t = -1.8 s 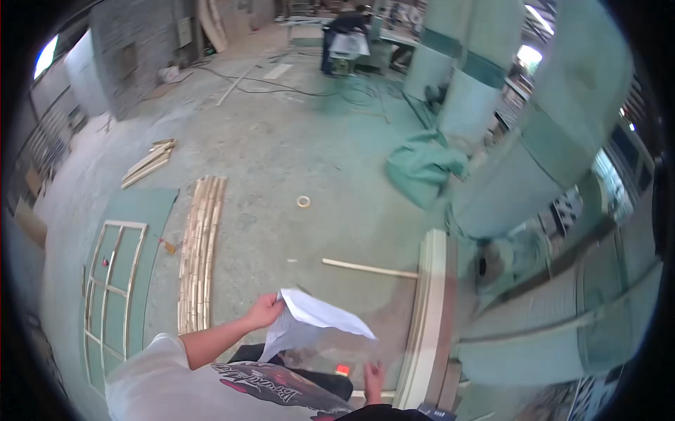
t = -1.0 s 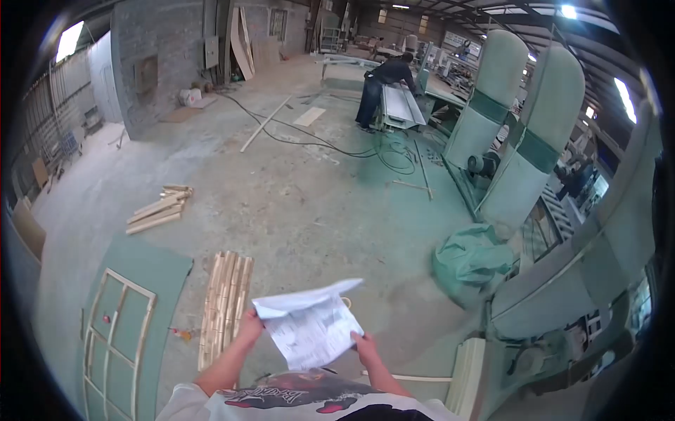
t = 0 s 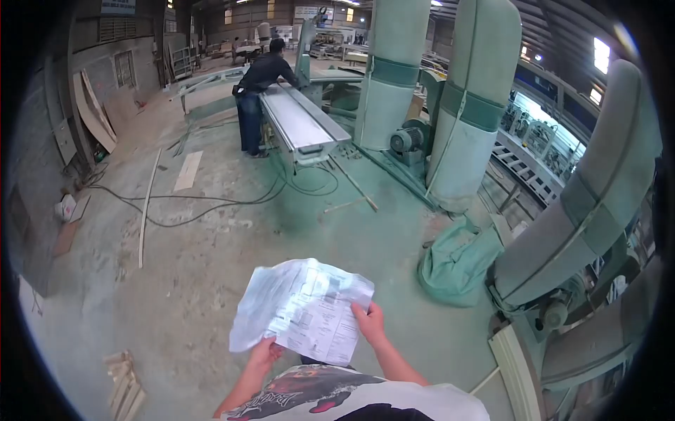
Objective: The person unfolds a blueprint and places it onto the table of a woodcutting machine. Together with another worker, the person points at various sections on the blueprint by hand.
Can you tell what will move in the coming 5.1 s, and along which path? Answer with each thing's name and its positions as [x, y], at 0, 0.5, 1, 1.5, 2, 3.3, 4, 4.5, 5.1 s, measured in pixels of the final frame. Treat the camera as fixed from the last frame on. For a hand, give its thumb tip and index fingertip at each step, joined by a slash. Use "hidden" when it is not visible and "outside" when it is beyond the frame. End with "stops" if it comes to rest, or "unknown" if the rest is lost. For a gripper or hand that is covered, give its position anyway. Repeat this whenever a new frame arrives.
white paper blueprint: [303, 310] [224, 237] [249, 179] [257, 153] [275, 134] [295, 127] stops
dark pen: hidden [263, 197] hidden hidden hidden hidden hidden [288, 125] [289, 125]
left hand: [273, 338]/[277, 338] [210, 259]/[217, 260] [215, 175]/[220, 178] [222, 152]/[225, 153] [232, 138]/[234, 139] [234, 96]/[240, 93] [231, 85]/[232, 85] [246, 114]/[249, 115] [225, 151]/[223, 154]
right hand: [351, 307]/[352, 304] [257, 195]/[260, 197] [261, 162]/[264, 164] [274, 135]/[275, 137] [286, 118]/[286, 121] [282, 127]/[289, 126] [282, 124]/[289, 122] [285, 125]/[292, 124] [288, 124]/[293, 123]

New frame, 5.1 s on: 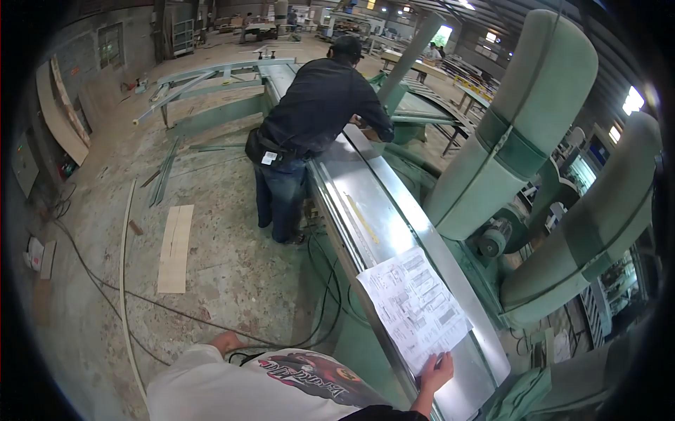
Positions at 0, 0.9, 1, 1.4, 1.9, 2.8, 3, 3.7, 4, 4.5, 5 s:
left hand: [248, 344]/[241, 341] [293, 348]/[287, 345] [290, 348]/[283, 345] [285, 348]/[276, 346] [287, 347]/[280, 344] [289, 346]/[282, 346] [289, 347]/[282, 346] [290, 351]/[284, 349] stops
right hand: [433, 358]/[444, 354] [442, 358]/[448, 356] [441, 358]/[447, 356] [440, 359]/[447, 356] [442, 358]/[447, 356] [448, 360]/[446, 363] stops

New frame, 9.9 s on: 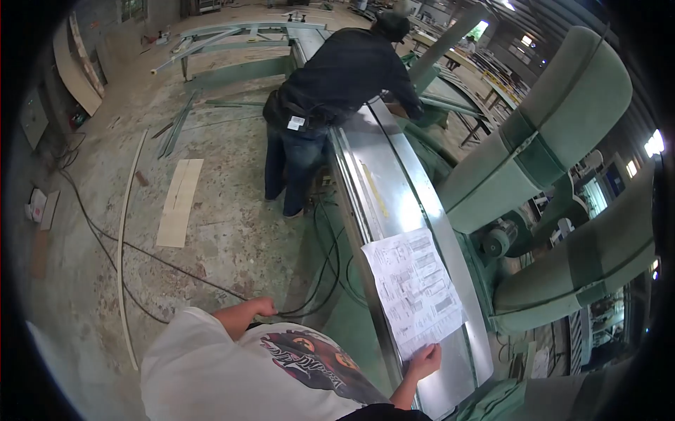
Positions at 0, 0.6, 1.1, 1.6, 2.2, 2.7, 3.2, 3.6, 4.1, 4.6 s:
black face mask: hidden hidden hidden hidden hidden hidden hidden [208, 420] [241, 419] [277, 413]
left hand: [279, 314]/[272, 312] [287, 307]/[282, 302] outside unknown
right hand: [432, 346]/[435, 344] [432, 346]/[433, 345] [434, 350]/[447, 350] outside/[451, 420] unknown

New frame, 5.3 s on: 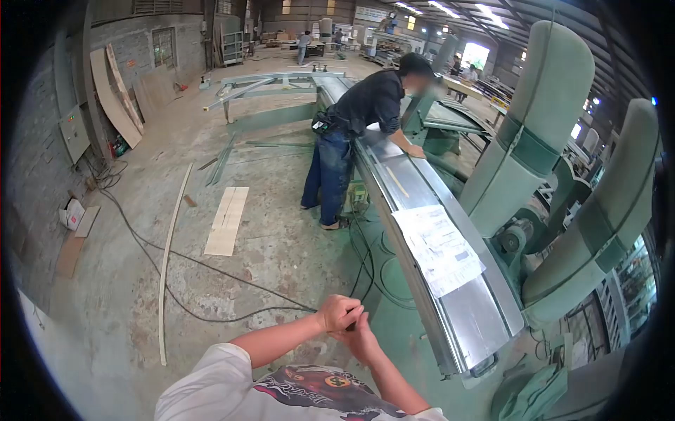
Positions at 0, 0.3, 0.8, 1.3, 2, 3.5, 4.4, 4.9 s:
black face mask: [352, 323] [268, 336] hidden hidden hidden hidden hidden hidden
left hand: [360, 306]/[349, 311] [274, 325]/[265, 328] [281, 347]/[275, 351] [289, 344]/[284, 348] [295, 319]/[292, 323] [291, 330]/[286, 334] [335, 340]/[325, 340] [338, 336]/[329, 337]
right hand: [369, 313]/[341, 307] [400, 340]/[400, 330] [450, 321]/[453, 317] [448, 313]/[450, 311] [443, 287]/[446, 288] [465, 279]/[467, 277] stops

